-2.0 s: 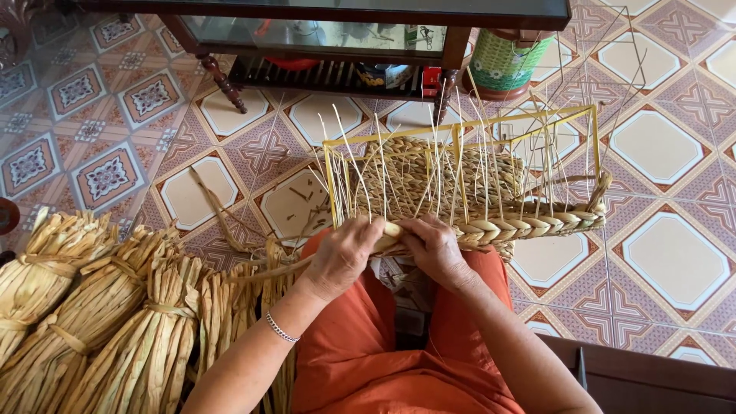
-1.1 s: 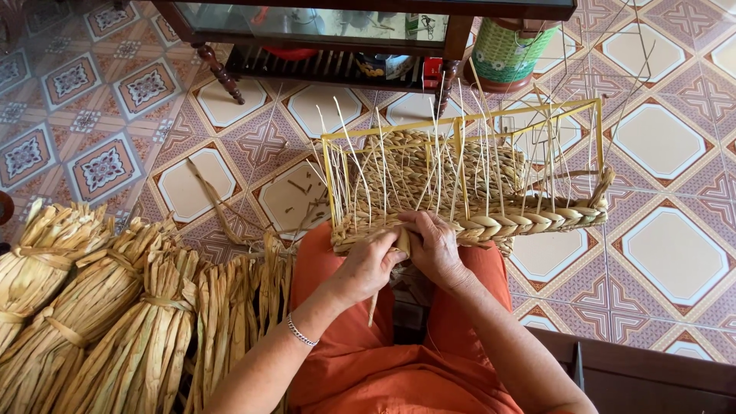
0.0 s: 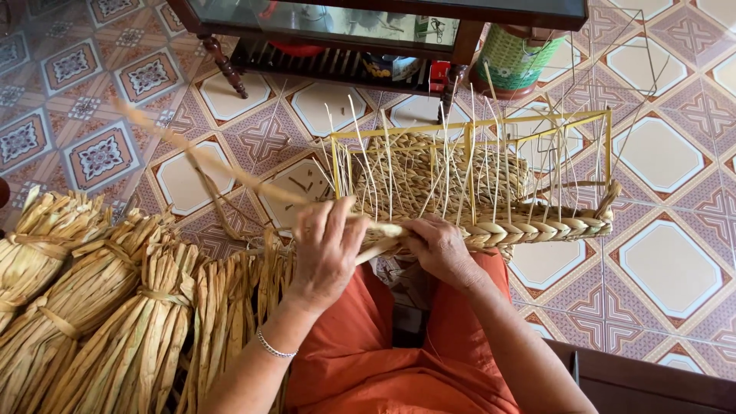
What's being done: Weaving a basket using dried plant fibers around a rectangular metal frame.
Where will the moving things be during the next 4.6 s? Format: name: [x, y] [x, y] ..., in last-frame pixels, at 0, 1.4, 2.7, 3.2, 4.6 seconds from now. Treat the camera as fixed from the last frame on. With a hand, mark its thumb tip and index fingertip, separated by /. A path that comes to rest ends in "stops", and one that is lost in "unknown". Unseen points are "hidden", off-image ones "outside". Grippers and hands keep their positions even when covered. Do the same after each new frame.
left hand: [371, 226]/[361, 218] [344, 246]/[340, 229] [362, 237]/[366, 235] [366, 246]/[374, 253] [298, 237]/[307, 246]
right hand: [406, 238]/[403, 222] [392, 229]/[393, 230] [389, 240]/[390, 227] [387, 237]/[384, 226] [381, 224]/[387, 226]

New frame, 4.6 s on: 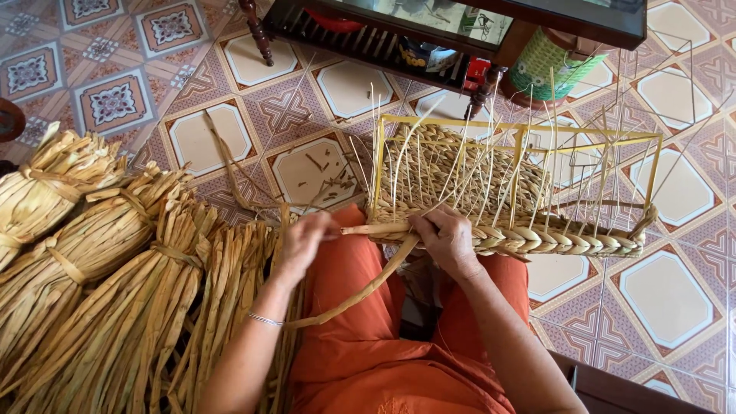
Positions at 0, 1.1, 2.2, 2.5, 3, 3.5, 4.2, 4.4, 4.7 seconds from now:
long dried fiber strand: [283, 259] [275, 248] [324, 234] [323, 236] [327, 231] [319, 232] [324, 252] [322, 263] [355, 261]
left hand: [326, 219]/[331, 229] [280, 226]/[287, 225] [405, 228]/[402, 219] [415, 237]/[407, 234] [370, 291]/[362, 280] [377, 216]/[385, 206] [387, 228]/[388, 236] [399, 248]/[398, 242] [372, 223]/[361, 207]
right hand: [414, 219]/[419, 222] [415, 226]/[416, 222] [416, 245]/[424, 239] [421, 228]/[425, 225] [409, 219]/[406, 215] [410, 236]/[404, 220] [411, 219]/[407, 211] [401, 222]/[400, 219] [399, 224]/[407, 226]

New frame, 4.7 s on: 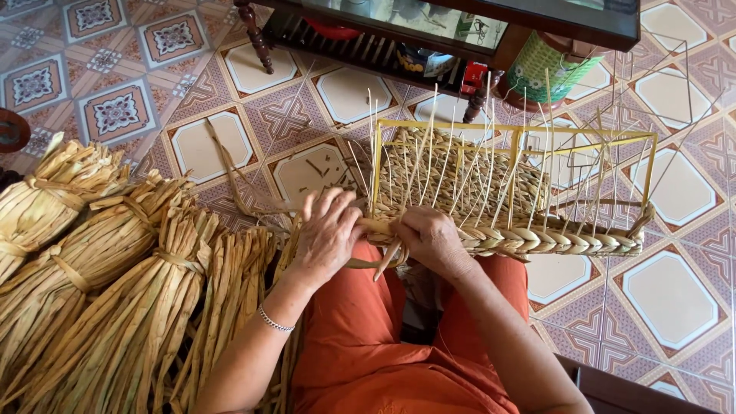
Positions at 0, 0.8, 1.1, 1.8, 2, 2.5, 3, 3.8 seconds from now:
long dried fiber strand: [351, 263] [321, 277] [278, 249] [376, 155] [374, 154] [378, 121] [377, 165] [354, 174]
left hand: [367, 225]/[356, 210] [375, 266]/[366, 247] [357, 228]/[362, 220] [390, 276]/[390, 261] [370, 218]/[370, 211] [383, 204]/[395, 195] [357, 211]/[363, 209] [327, 217]/[330, 218]
right hand: [394, 226]/[402, 228] [388, 221]/[385, 214] [374, 241]/[379, 229] [403, 202]/[411, 188] [404, 202]/[416, 193] [394, 218]/[394, 221] [395, 216]/[392, 208] [379, 211]/[389, 198]

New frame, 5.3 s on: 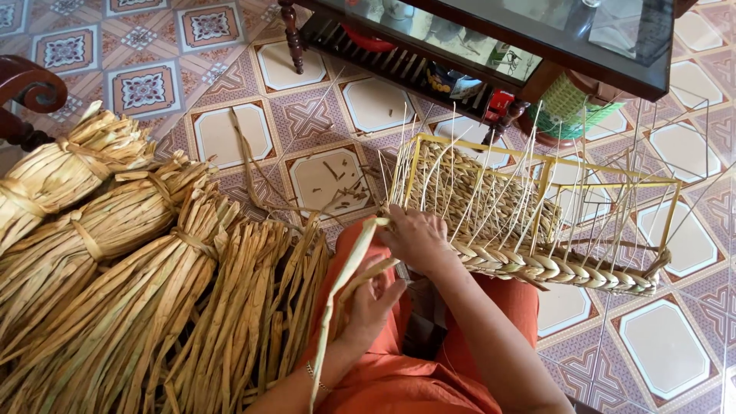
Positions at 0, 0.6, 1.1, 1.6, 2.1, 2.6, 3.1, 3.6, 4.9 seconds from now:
long dried fiber strand: [343, 276] [367, 250] [361, 216] [377, 193] [404, 185] [394, 171] [403, 179] [396, 175] [399, 194]
left hand: [403, 284]/[389, 258] [411, 251]/[396, 236] [389, 224]/[390, 225] [396, 220]/[391, 215] [417, 251]/[408, 221] [406, 228]/[405, 229] [417, 241]/[408, 240] [410, 237]/[404, 241] [424, 244]/[425, 225]
right hand: [379, 231]/[392, 224] [407, 224]/[409, 214] [412, 226]/[415, 221] [417, 232]/[409, 216] [424, 217]/[424, 206] [428, 219]/[430, 199] [458, 236]/[453, 239] [463, 255]/[450, 271] [433, 247]/[427, 246]

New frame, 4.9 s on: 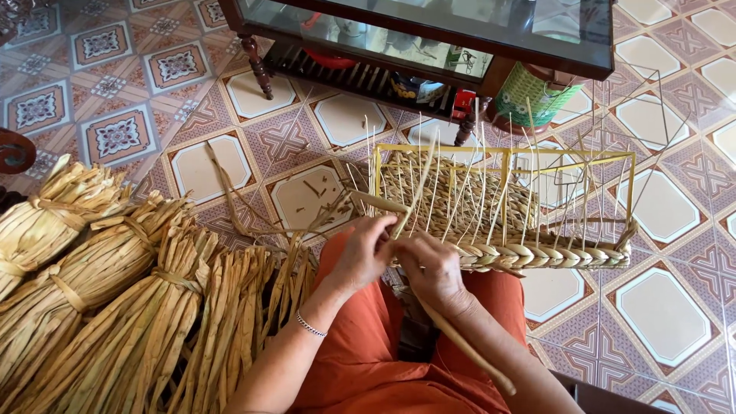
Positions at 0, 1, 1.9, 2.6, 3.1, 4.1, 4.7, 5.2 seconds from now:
long dried fiber strand: [366, 199] [382, 178] hidden hidden hidden hidden hidden hidden
left hand: [397, 243]/[395, 225] [401, 241]/[403, 231] [389, 253]/[390, 247] [394, 220]/[399, 206] [401, 227]/[406, 237] [397, 242]/[397, 238] [401, 229]/[406, 224] [416, 263]/[414, 252]
right hand: [404, 245]/[397, 246] [396, 222]/[395, 204] [415, 238]/[426, 228] [417, 253]/[424, 253] [443, 270]/[449, 275] [423, 235]/[448, 237] [437, 261]/[446, 244] [458, 213]/[459, 215]

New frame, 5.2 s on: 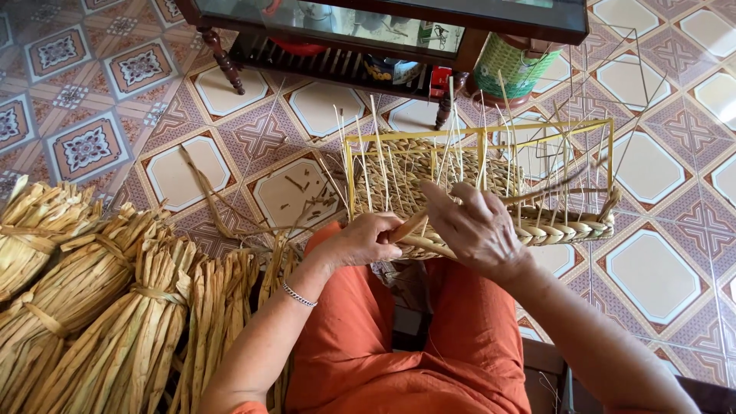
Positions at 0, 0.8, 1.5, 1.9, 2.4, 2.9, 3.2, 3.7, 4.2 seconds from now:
left hand: [401, 257]/[399, 246] [407, 230]/[404, 223] [402, 224]/[395, 226] [401, 247]/[393, 243] [398, 229]/[391, 230] [402, 212]/[417, 207] [409, 246]/[419, 239] [423, 223]/[418, 223] [420, 224]/[415, 222]
right hand: [438, 205]/[439, 207] [414, 236]/[418, 233] [418, 242]/[422, 237] [423, 230]/[438, 211] [426, 233]/[447, 235] [442, 271]/[450, 238] [465, 221]/[469, 219] [466, 226]/[472, 228] [441, 236]/[459, 238]

